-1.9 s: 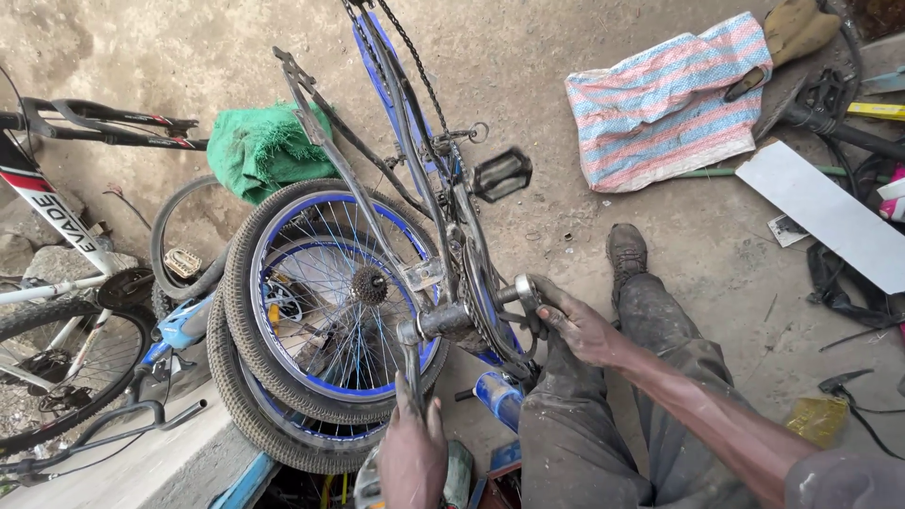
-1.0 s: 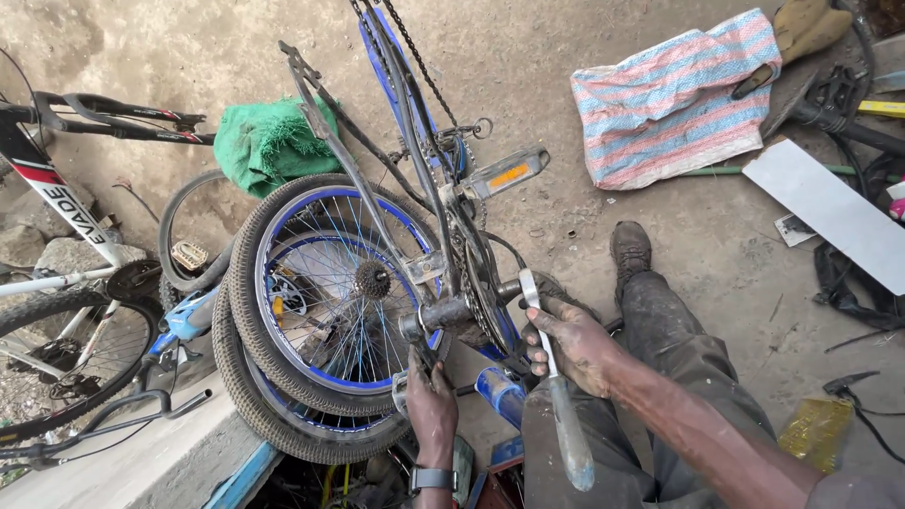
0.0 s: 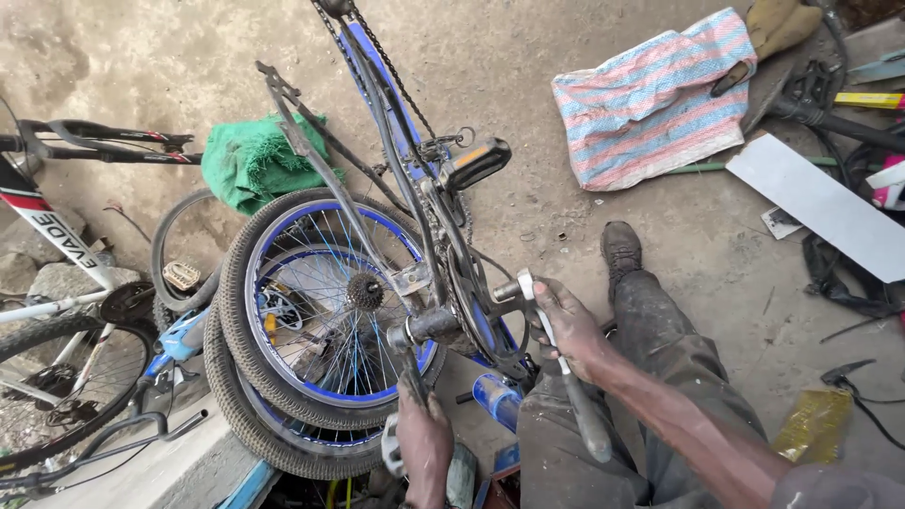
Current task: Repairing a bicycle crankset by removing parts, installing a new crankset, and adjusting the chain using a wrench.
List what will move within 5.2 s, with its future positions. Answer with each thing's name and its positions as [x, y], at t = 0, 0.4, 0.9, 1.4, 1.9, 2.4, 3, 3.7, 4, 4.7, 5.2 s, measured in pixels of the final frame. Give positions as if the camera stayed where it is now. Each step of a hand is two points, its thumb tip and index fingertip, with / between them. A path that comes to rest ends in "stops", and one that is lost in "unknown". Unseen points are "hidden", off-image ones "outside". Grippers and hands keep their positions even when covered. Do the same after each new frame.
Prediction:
ratchet socket wrench: [561, 361] [548, 373] [521, 294] [545, 339] [547, 325] [551, 322] [548, 321] [537, 327] stops
left hand: [429, 399]/[412, 380] [424, 347]/[427, 350] [416, 396]/[402, 392] [419, 395]/[402, 380] [422, 390]/[401, 374] [423, 389]/[402, 375] [424, 387]/[410, 376] [423, 385]/[405, 369] stops
right hand: [538, 288]/[527, 278] [523, 297]/[516, 305] [525, 306]/[516, 277] [491, 291]/[509, 297] [495, 292]/[535, 276] [491, 290]/[536, 264] [488, 294]/[525, 289] [490, 293]/[496, 290] [493, 292]/[511, 297] [487, 298]/[513, 285] [484, 299]/[512, 301]

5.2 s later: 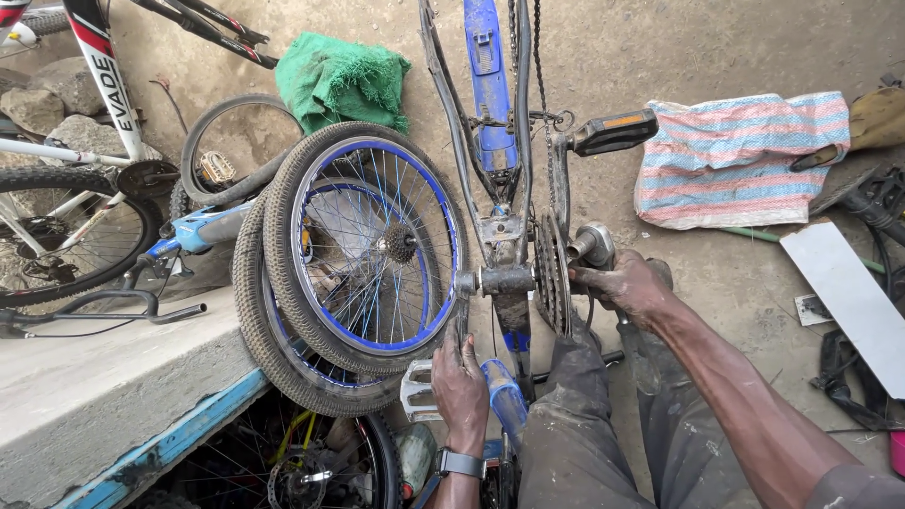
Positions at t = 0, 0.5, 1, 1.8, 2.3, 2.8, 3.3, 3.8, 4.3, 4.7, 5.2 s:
ratchet socket wrench: [618, 311] [617, 312] [617, 312] [623, 319] [615, 320] [611, 317] [612, 315] [610, 312] [613, 315] [615, 350] outside
left hand: [469, 342]/[452, 321] [470, 341]/[453, 318] [471, 338]/[453, 316] [472, 337]/[456, 313] [471, 337]/[455, 313] [470, 337]/[453, 313] [471, 337]/[454, 314] [471, 337]/[453, 315] [469, 335]/[451, 314] [483, 373]/[445, 355] outside
right hand: [566, 274]/[594, 284] [569, 271]/[593, 281] [572, 273]/[581, 272] [575, 264]/[596, 274] [569, 266]/[585, 281] [568, 264]/[586, 278] [568, 270]/[578, 274] [573, 269]/[581, 272] [598, 263]/[581, 267] [602, 272]/[575, 298] [568, 473]/[571, 489]

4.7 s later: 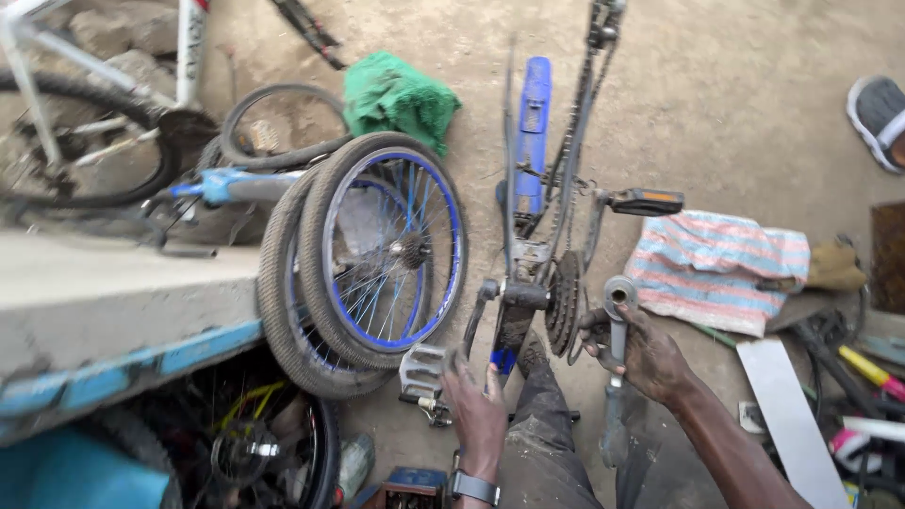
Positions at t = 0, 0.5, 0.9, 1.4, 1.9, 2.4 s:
ratchet socket wrench: [617, 370] [620, 503] outside outside outside outside
left hand: [495, 367]/[464, 344] outside outside outside outside outside
right hand: [621, 305]/[592, 321] [570, 447]/[563, 469] outside outside outside outside

